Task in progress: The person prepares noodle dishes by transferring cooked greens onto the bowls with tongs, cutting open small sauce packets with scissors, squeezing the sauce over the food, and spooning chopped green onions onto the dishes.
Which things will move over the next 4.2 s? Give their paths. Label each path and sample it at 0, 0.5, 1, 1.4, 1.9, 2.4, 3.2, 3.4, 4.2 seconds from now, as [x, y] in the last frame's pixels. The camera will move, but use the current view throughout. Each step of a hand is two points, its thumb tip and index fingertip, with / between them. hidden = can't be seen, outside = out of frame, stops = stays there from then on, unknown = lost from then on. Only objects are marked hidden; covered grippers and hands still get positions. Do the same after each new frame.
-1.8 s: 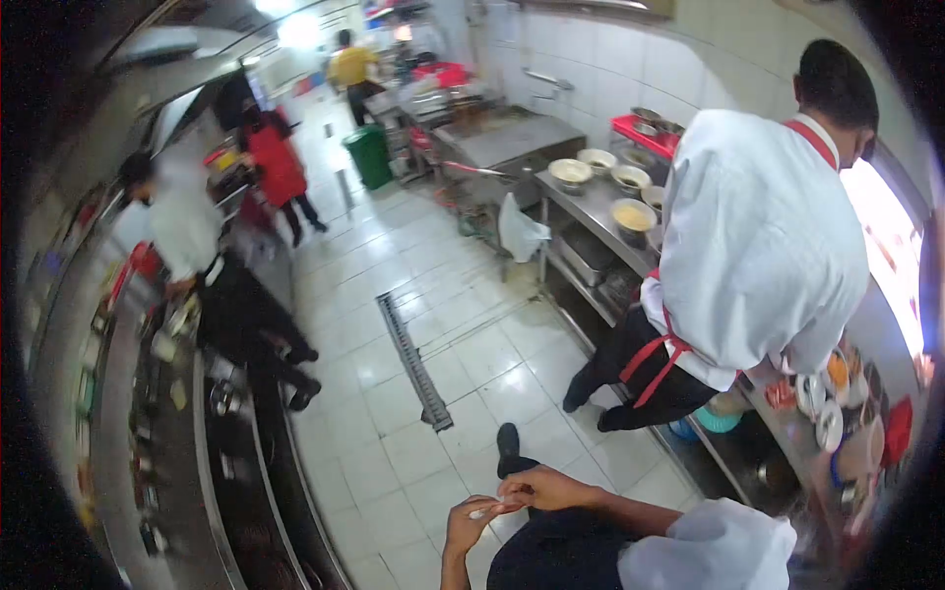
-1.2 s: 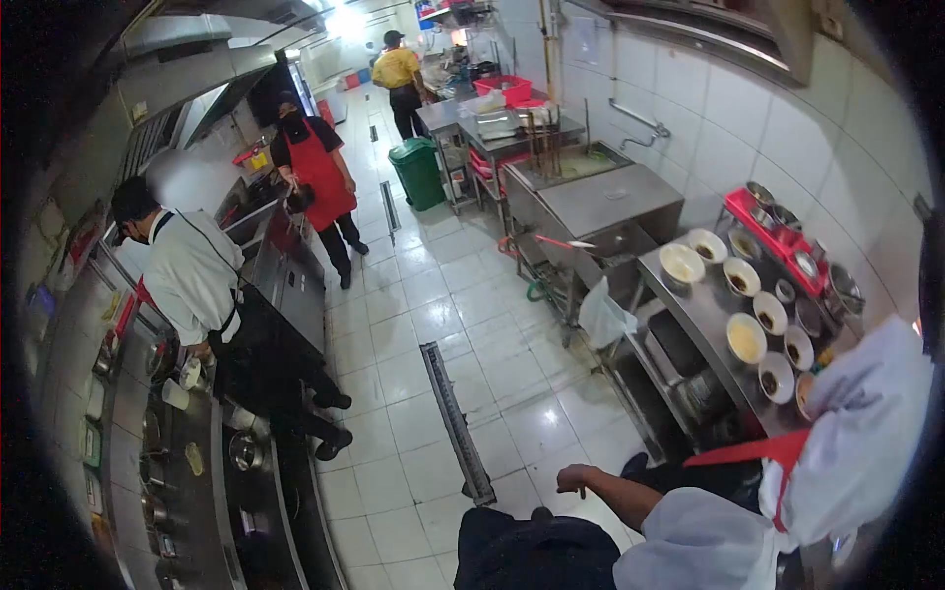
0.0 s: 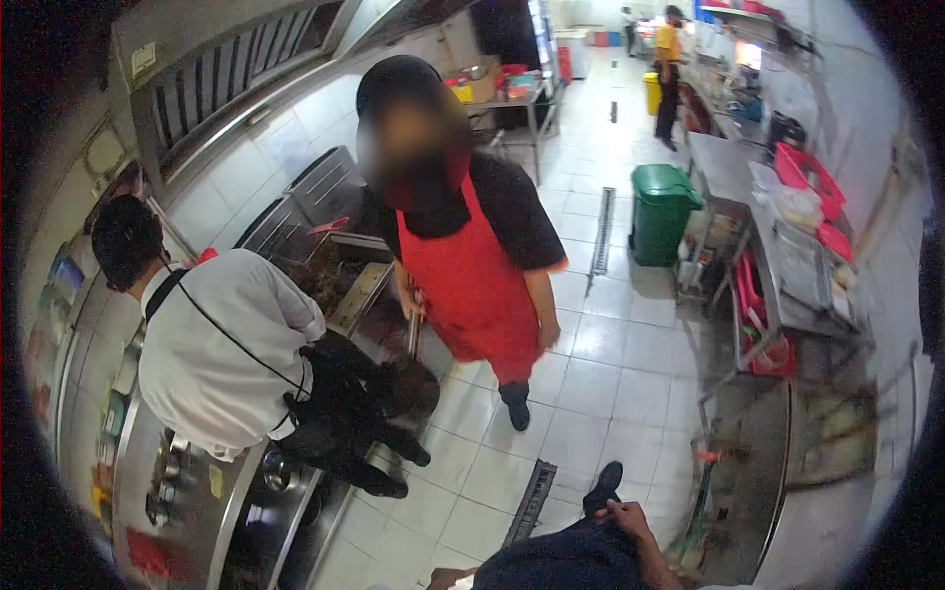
black-handled scissors: hidden hidden hidden hidden hidden [541, 74] [546, 80] [571, 89] [551, 125]
small clear sauce packet: [474, 462] [522, 358] [556, 276] [592, 188] [547, 174] [549, 142] [605, 118] [609, 128] [581, 139]
left hand: [476, 546]/[470, 553] [548, 408]/[546, 422] [556, 276]/[550, 285] [587, 185]/[579, 188] [547, 174]/[543, 175] [548, 142]/[546, 143] [598, 121]/[598, 123] [609, 128]/[608, 130] [584, 138]/[582, 141]
right hand: [609, 503]/[604, 513] [653, 301]/[649, 306] [655, 251]/[652, 252] [603, 159]/[599, 161] [622, 136]/[621, 137] [597, 116]/[594, 118] [557, 89]/[550, 90] [576, 97]/[571, 99] [560, 138]/[554, 143]

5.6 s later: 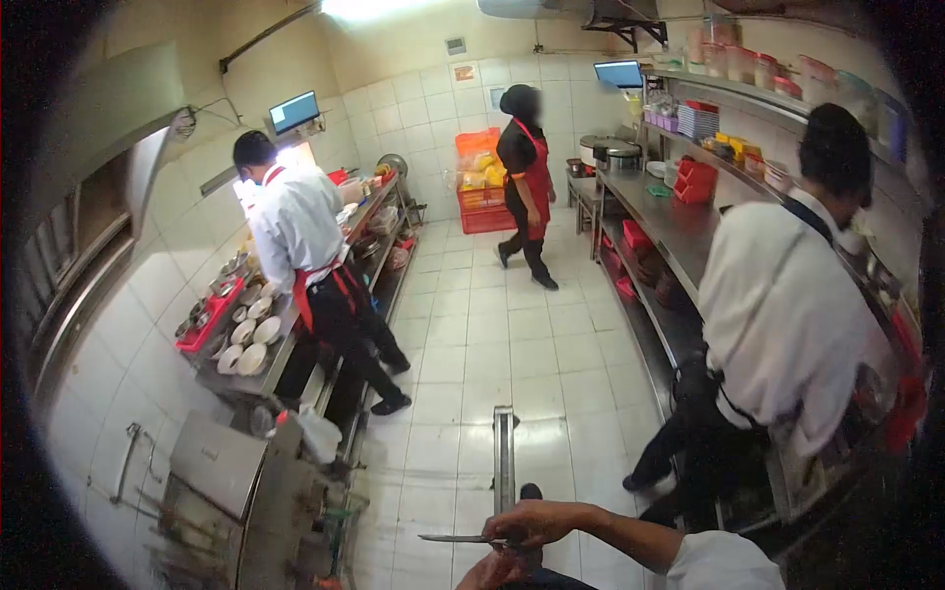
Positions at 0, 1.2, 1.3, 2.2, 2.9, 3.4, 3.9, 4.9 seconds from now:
black-handled scissors: [480, 540] [445, 251] [432, 240] [390, 214] [372, 223] stops
small clear sauce packet: [509, 558] [414, 262] [393, 244] [375, 210] [361, 199] [329, 199] [316, 215] [310, 213]
left hand: [512, 549]/[533, 546] [413, 257]/[414, 259] [395, 238]/[396, 241] [372, 207]/[375, 209] [362, 194]/[363, 196] [332, 198]/[331, 193] [313, 213]/[310, 216] [308, 214]/[305, 214]
right hand: [518, 547]/[489, 537] [437, 241]/[434, 244] [422, 231]/[421, 232] [380, 200]/[384, 203] [370, 206]/[361, 205] [328, 197]/[326, 203] [315, 213]/[312, 213] [310, 208]/[307, 208]

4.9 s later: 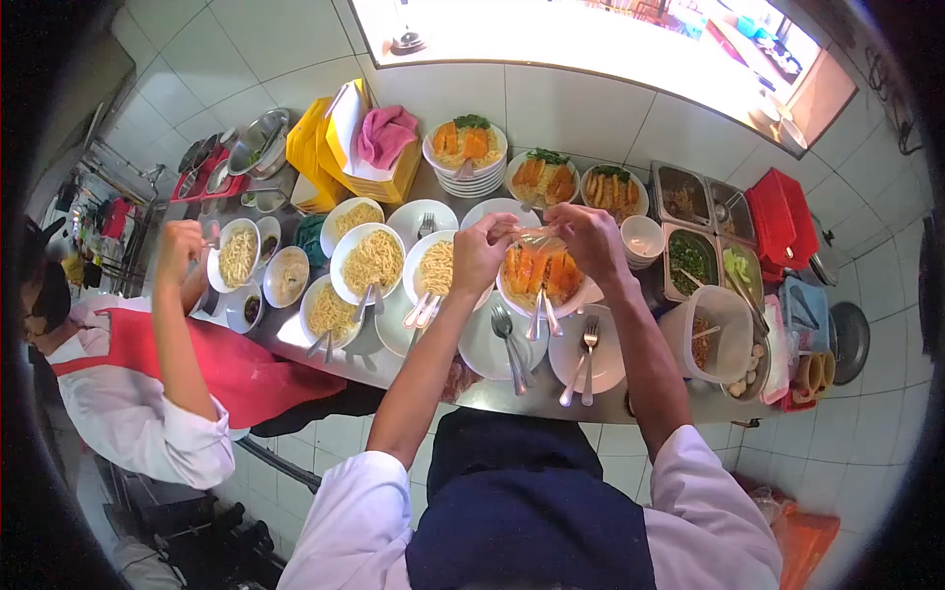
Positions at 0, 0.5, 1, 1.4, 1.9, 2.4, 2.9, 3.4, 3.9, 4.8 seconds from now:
black-handled scissors: [629, 401] [629, 401] [629, 401] [629, 401] [638, 392] [659, 400] [638, 456] [651, 420] hidden hidden
small clear sauce packet: [534, 240] [543, 231] [642, 380] [626, 398] stops
small clear sauce packet: hidden hidden [444, 375] [435, 379] [484, 386] [577, 389] [622, 415] [617, 415] [637, 359] [552, 170]
left hand: [517, 238]/[517, 223] [465, 292]/[461, 282] [461, 381]/[435, 362] [444, 380]/[427, 364] [474, 366]/[485, 364] [586, 374]/[589, 371] [633, 405]/[633, 409] [628, 409]/[627, 408] [633, 370]/[648, 359] [430, 503]/[433, 500]
right hand: [558, 229]/[551, 218] [566, 237]/[564, 223] [644, 383]/[644, 372] [658, 411]/[667, 394] [650, 413]/[658, 387] [671, 431]/[680, 404] [641, 474]/[644, 442] [651, 440]/[665, 423] [655, 351]/[631, 344] [556, 140]/[558, 134]

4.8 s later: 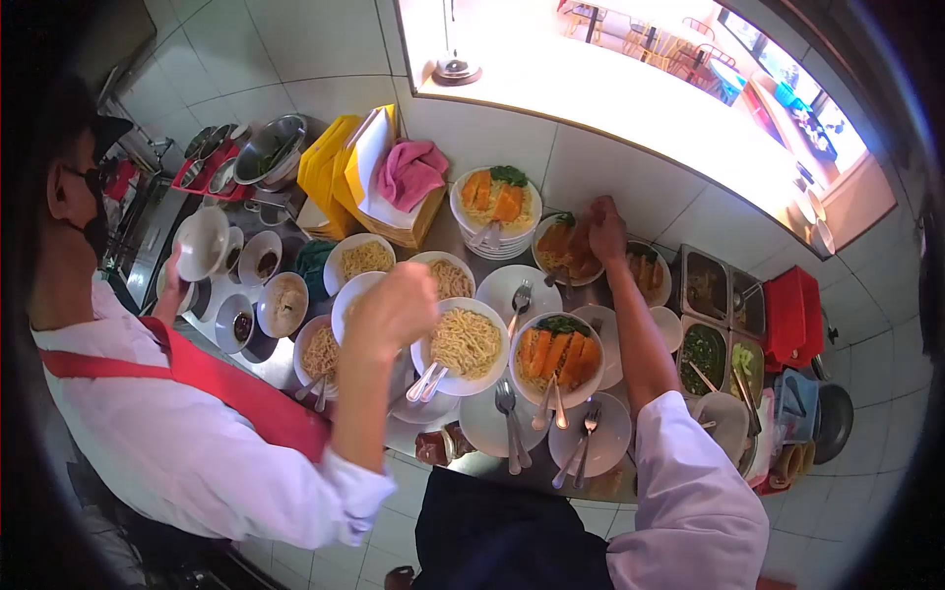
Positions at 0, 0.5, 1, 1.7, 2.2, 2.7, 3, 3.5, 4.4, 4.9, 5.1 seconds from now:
black-handled scissors: hidden [637, 478] [637, 478] [641, 480] [643, 481] [648, 546] [631, 540] [620, 526] [653, 483] hidden hidden
small clear sauce packet: [582, 240] [578, 233] [566, 229] [653, 482] [625, 477] [625, 477] [625, 477] [625, 477] [625, 477] hidden hidden
small clear sauce packet: hidden hidden hidden [430, 445] [451, 486] [604, 497] [624, 510] [612, 506] [630, 474] [651, 268] [646, 272]
small clear sauce packet: hidden hidden hidden [434, 443] [452, 490] [604, 501] [624, 514] [611, 510] [626, 478] [479, 452] [443, 435]
left hand: [405, 547]/[408, 543] [411, 550]/[411, 542] [410, 558]/[408, 549] [437, 455]/[417, 434] [453, 471]/[451, 462] [613, 499]/[613, 483] [631, 513]/[634, 500] [622, 503]/[618, 503] [627, 485]/[639, 476] [478, 460]/[474, 453] [443, 444]/[438, 435]
right hand: [592, 210]/[595, 204] [581, 212]/[588, 204] [567, 208]/[574, 206] [655, 487]/[667, 479] [651, 493]/[658, 478] [640, 573]/[653, 547] [624, 574]/[642, 545] [619, 555]/[628, 532] [662, 494]/[666, 482] [653, 259]/[659, 258] [646, 261]/[656, 259]

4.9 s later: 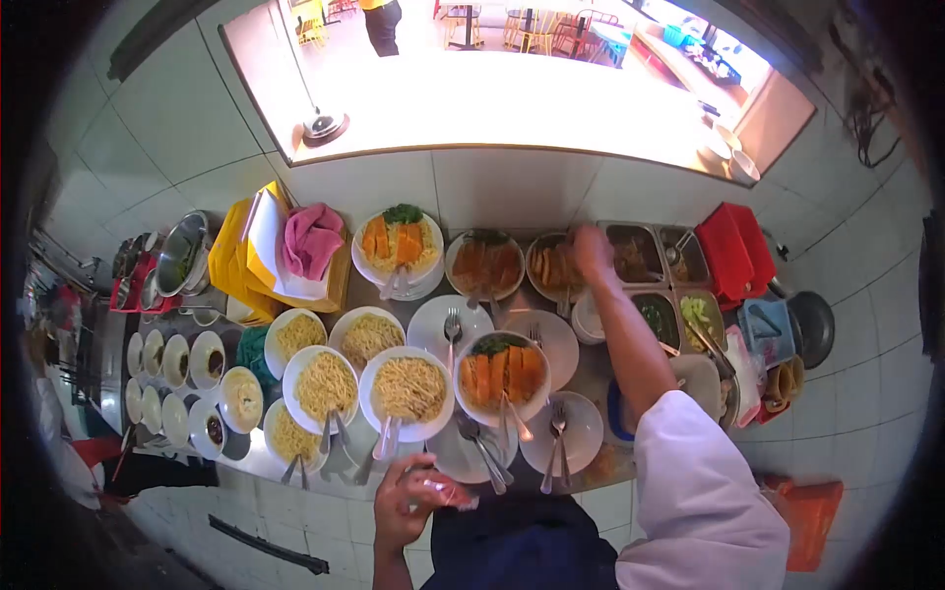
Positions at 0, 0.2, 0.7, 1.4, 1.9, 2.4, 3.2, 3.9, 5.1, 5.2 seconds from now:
small clear sauce packet: [569, 257] [566, 262] [562, 266] [547, 264] [557, 267] [546, 263] [546, 261] [548, 263] [592, 267] [601, 267]
small clear sauce packet: [446, 491] [411, 484] [394, 459] [381, 459] [380, 456] [381, 453] [384, 451] stops
left hand: [449, 498]/[440, 494] [415, 492]/[406, 486] [397, 468]/[388, 459] [383, 466]/[374, 456] stops
right hand: [567, 248]/[574, 244] [563, 251]/[572, 245] [557, 252]/[565, 249] [546, 254]/[551, 249] [550, 263]/[559, 261] [543, 270]/[543, 253] [537, 253]/[552, 246] [551, 266]/[551, 245] [590, 254]/[595, 257] [601, 258]/[604, 260]

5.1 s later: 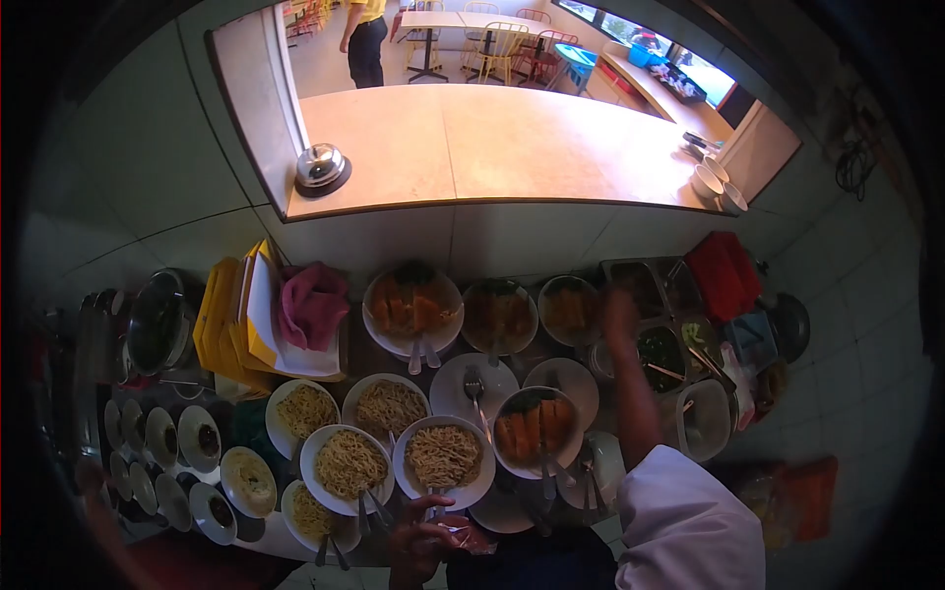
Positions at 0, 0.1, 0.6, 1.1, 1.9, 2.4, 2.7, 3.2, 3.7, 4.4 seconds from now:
small clear sauce packet: [602, 310] [609, 308] [591, 312] [586, 314] [609, 312] [588, 296] [592, 290] [570, 285] [574, 283] [656, 310]
small clear sauce packet: [467, 535] [471, 536] [488, 534] [505, 491] [604, 316] [584, 302] [589, 296] [567, 294] [571, 293] [651, 317]
left hand: [464, 545]/[453, 540] [470, 545]/[459, 541] [485, 543]/[477, 537] [502, 494]/[501, 482] [556, 346]/[541, 324] [435, 509]/[428, 496] [428, 502]/[422, 490] [418, 500]/[410, 488] [408, 501]/[401, 490] outside/[497, 589]
right hand: [600, 298]/[603, 300] [609, 300]/[611, 301] [593, 302]/[597, 302] [586, 310]/[586, 308] [616, 310]/[613, 304] [583, 308]/[589, 298] [596, 299]/[599, 287] [575, 289]/[577, 282] [578, 284]/[573, 274] [659, 318]/[650, 317]

